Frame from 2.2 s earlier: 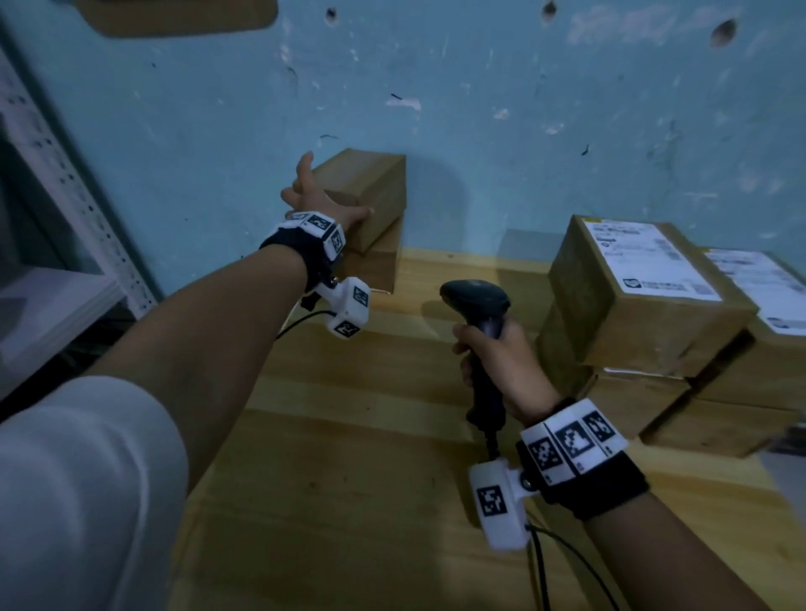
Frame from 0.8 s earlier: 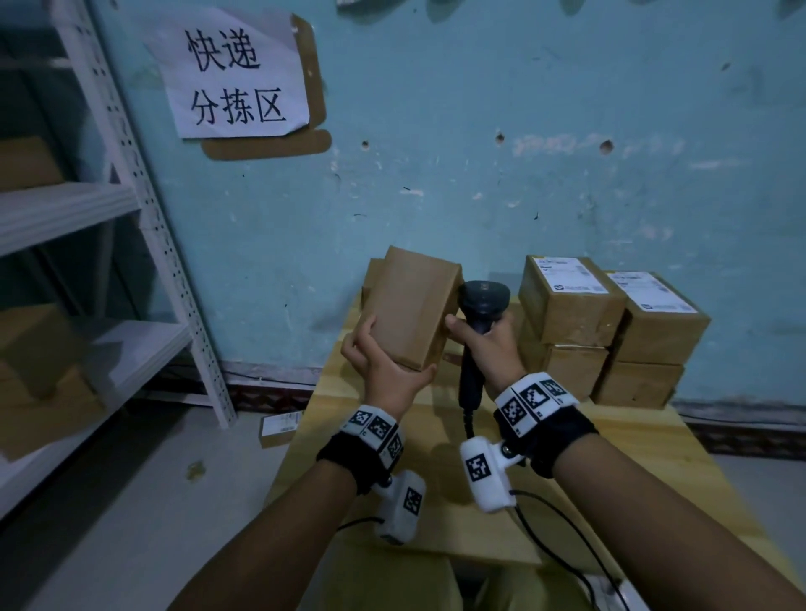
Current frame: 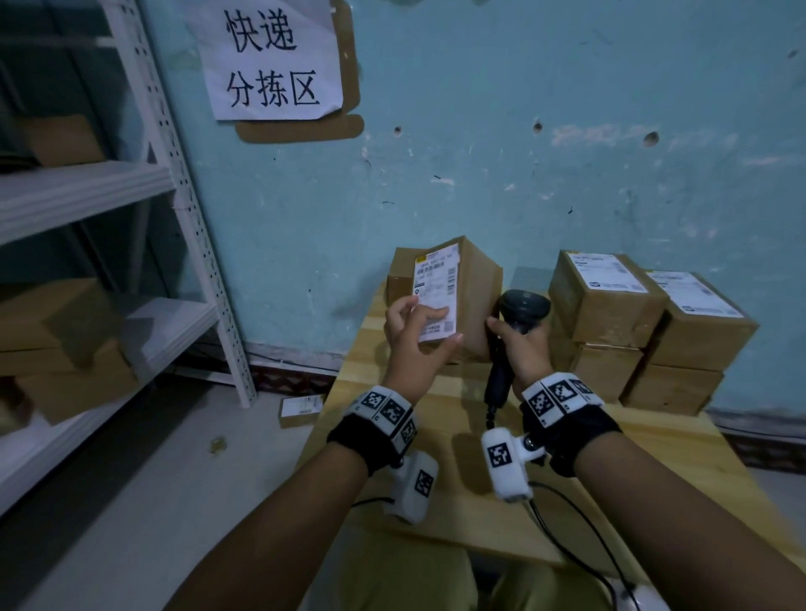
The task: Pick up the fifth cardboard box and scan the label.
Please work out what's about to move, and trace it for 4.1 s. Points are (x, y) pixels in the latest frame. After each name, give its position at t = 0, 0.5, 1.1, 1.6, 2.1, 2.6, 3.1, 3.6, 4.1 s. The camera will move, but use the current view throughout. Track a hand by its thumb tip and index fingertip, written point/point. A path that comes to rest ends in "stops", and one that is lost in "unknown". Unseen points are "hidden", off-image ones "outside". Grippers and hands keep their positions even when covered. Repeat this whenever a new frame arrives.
black handheld barcode scanner: (513, 340) (512, 329) (517, 326) (519, 325) (525, 343) (502, 360) (492, 366) stops
small cardboard box with shipping label: (456, 297) (436, 297) (468, 308) (466, 315) (464, 343) (446, 335) stops
left hand: (455, 336)/(445, 316) (449, 339)/(388, 293) (439, 321)/(424, 290) (461, 350)/(418, 295) (459, 374)/(425, 333) (452, 364)/(412, 328) (459, 364)/(414, 325) stops
right hand: (479, 317)/(507, 314) (478, 314)/(504, 312) (484, 318)/(518, 304) (491, 324)/(521, 303) (498, 335)/(519, 316) (475, 351)/(482, 363) (464, 360)/(469, 375) (462, 357)/(470, 370) (466, 359)/(469, 367)

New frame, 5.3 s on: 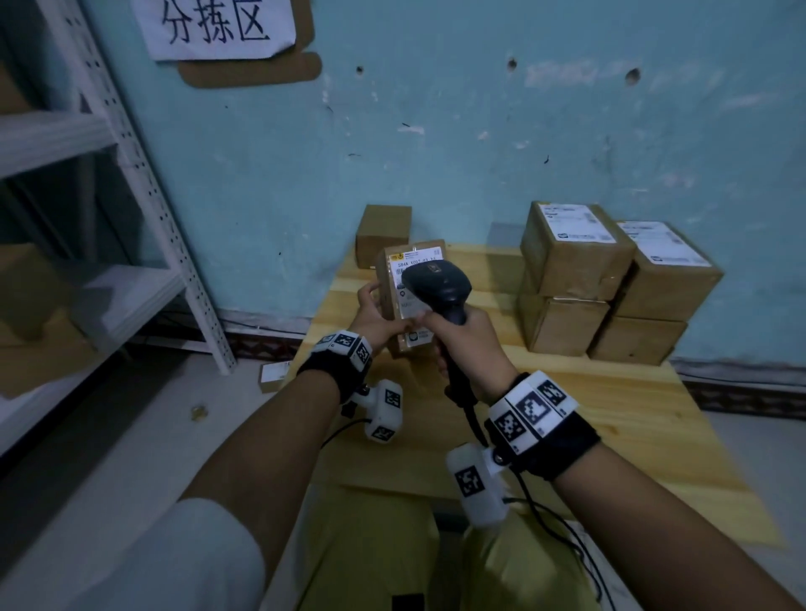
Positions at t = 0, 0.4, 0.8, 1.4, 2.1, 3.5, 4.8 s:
black handheld barcode scanner: (450, 319) (444, 322) (452, 321) (453, 327) (454, 323) (508, 299) (522, 299)
small cardboard box with shipping label: (412, 295) (413, 294) (413, 295) (413, 295) (412, 295) (474, 296) (500, 294)
left hand: (414, 323)/(377, 288) (418, 321)/(378, 285) (421, 325)/(378, 284) (420, 327)/(378, 286) (420, 328)/(378, 286) (481, 278)/(461, 304) (493, 278)/(486, 303)
right hand: (416, 314)/(427, 328) (416, 315)/(413, 328) (423, 318)/(428, 334) (420, 319)/(428, 316) (424, 321)/(428, 314) (485, 298)/(490, 285) (497, 295)/(507, 282)

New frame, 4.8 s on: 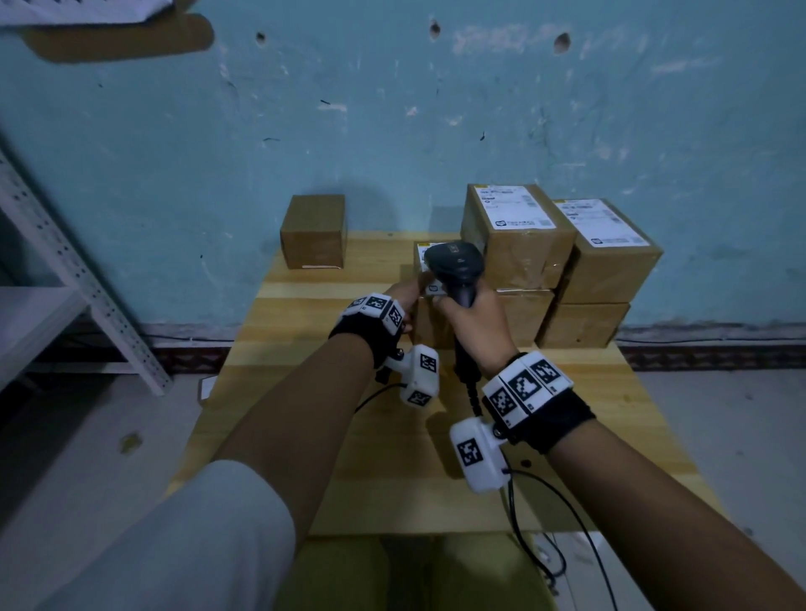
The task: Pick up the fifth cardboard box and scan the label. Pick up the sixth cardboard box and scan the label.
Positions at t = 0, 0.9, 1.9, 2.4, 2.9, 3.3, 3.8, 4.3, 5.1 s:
black handheld barcode scanner: (461, 297) (382, 275) (372, 287) (376, 284) (375, 279) (375, 285) (387, 312) (386, 309) (389, 324)
small cardboard box with shipping label: (315, 231) (315, 231) (316, 220) (288, 226) (278, 239) (288, 290) (296, 304) (307, 316) (309, 324)
left hand: (432, 274)/(426, 302) (320, 254)/(273, 251) (339, 237)/(291, 218) (295, 227)/(253, 225) (294, 289)/(224, 250) (312, 358)/(241, 288) (327, 358)/(247, 296) (325, 345)/(248, 296) (299, 339)/(277, 311)
right hand: (434, 296)/(444, 279) (354, 278)/(364, 279) (345, 287)/(353, 292) (343, 287)/(353, 282) (332, 288)/(350, 267) (348, 304)/(343, 281) (350, 318)/(355, 300) (335, 311)/(367, 280) (346, 328)/(378, 293)

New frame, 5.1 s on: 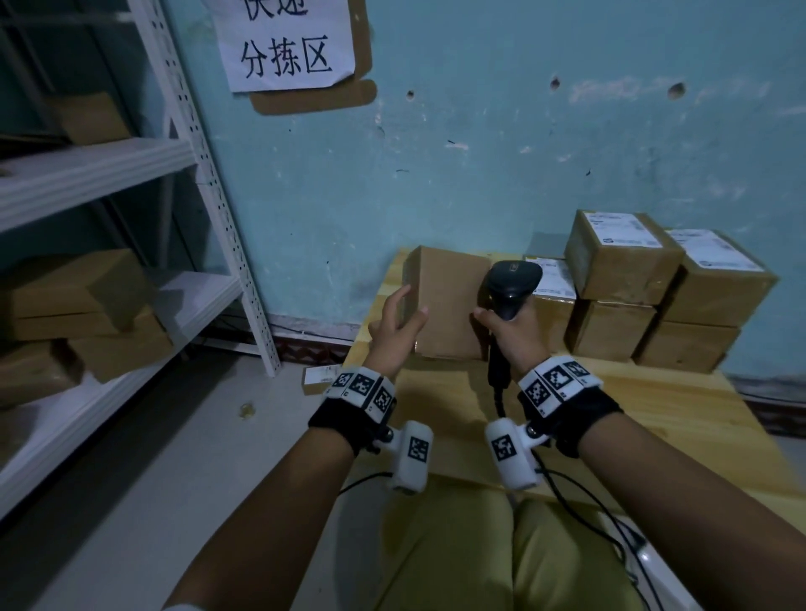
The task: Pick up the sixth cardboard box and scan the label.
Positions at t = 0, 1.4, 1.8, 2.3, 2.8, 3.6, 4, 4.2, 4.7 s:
black handheld barcode scanner: (506, 312) (485, 330) (480, 333) (490, 341) (500, 340) (499, 343) (504, 341) (489, 357) (463, 375)
small cardboard box with shipping label: (447, 302) (441, 321) (418, 322) (434, 328) (433, 334) (430, 326) (443, 331) stops
left hand: (440, 311)/(422, 291) (459, 366)/(406, 313) (449, 359)/(369, 312) (415, 333)/(412, 313) (439, 346)/(406, 335) (421, 347)/(392, 327) (435, 359)/(409, 334) (437, 362)/(408, 333) (447, 359)/(408, 336)
right hand: (473, 310)/(497, 289) (454, 338)/(487, 312) (441, 349)/(465, 321) (456, 338)/(491, 313) (463, 337)/(486, 317) (468, 336)/(484, 317) (475, 332)/(484, 320) (460, 353)/(468, 352) (437, 365)/(445, 367)

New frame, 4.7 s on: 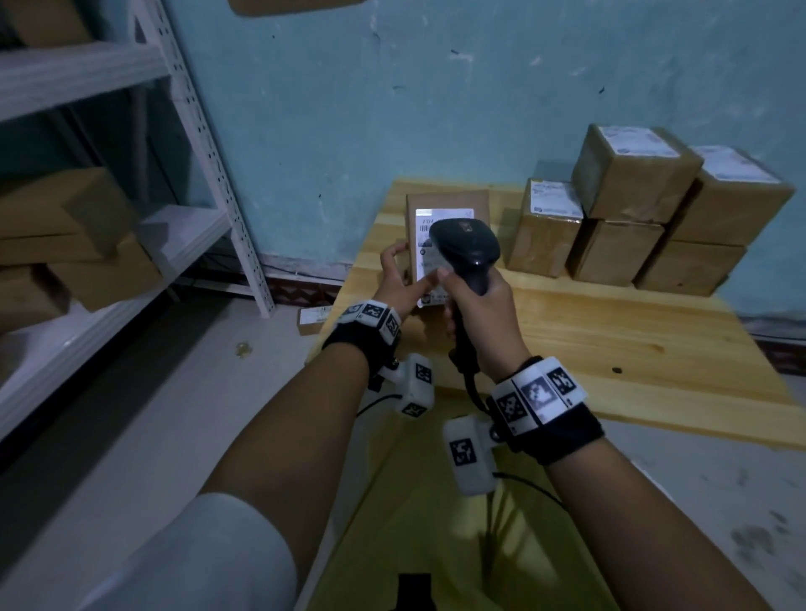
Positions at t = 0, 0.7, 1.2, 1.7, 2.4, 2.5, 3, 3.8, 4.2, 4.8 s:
black handheld barcode scanner: (469, 280) (460, 290) (457, 294) (457, 290) (462, 291) (463, 291) (494, 252) (524, 181) (524, 186) (543, 187)
small cardboard box with shipping label: (446, 247) (447, 247) (448, 246) (448, 245) (448, 245) (447, 245) (444, 239) (476, 219) (480, 218) (488, 212)
left hand: (450, 274)/(409, 256) (436, 287)/(408, 256) (436, 287)/(402, 247) (424, 289)/(398, 253) (428, 297)/(405, 253) (427, 296)/(404, 254) (435, 238)/(404, 242) (478, 195)/(444, 222) (476, 198)/(428, 214) (493, 213)/(499, 198)
right hand: (442, 271)/(451, 272) (432, 282)/(445, 277) (427, 291)/(432, 293) (425, 291)/(432, 298) (432, 292)/(439, 298) (430, 290)/(439, 294) (458, 257)/(462, 262) (495, 195)/(502, 203) (496, 199)/(501, 208) (507, 196)/(516, 201)

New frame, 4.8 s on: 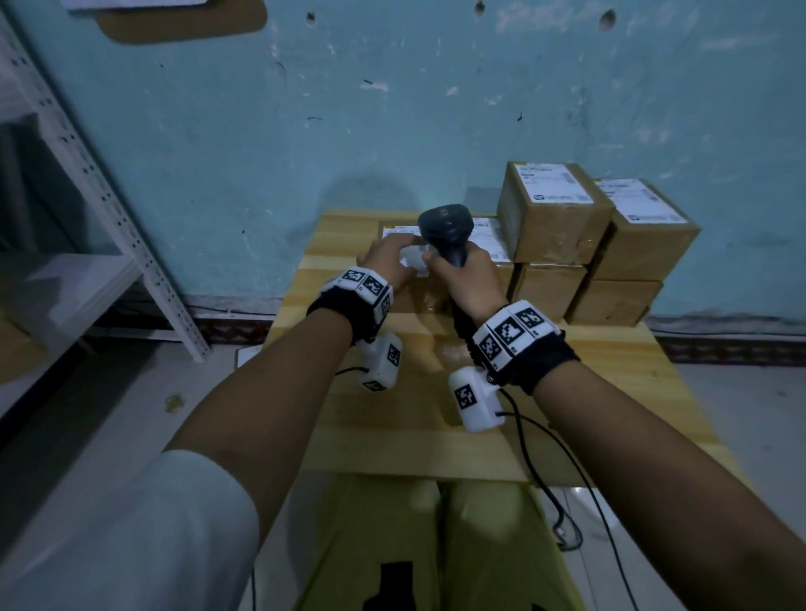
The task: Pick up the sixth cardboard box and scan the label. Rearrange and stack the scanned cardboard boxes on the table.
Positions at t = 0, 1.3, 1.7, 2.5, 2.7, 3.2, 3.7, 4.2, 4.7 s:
black handheld barcode scanner: (453, 258) (555, 364) (552, 363) (559, 369) (537, 321) stops
small cardboard box with shipping label: (411, 262) (411, 262) (411, 262) (410, 263) (409, 263) (406, 256) (379, 247) (375, 242) (375, 240)
left hand: (415, 265)/(421, 246) (425, 281)/(424, 258) (408, 282)/(434, 260) (402, 295)/(433, 261) (401, 308)/(432, 261) (423, 287)/(433, 259) (382, 272)/(386, 243) (400, 265)/(374, 239) (410, 253)/(358, 223)
right hand: (424, 253)/(437, 254) (514, 376)/(534, 347) (511, 382)/(539, 351) (515, 361)/(556, 320) (527, 307)/(570, 282) (440, 296)/(441, 279) (382, 286)/(389, 256) (441, 262)/(459, 238) (436, 251)/(458, 231)

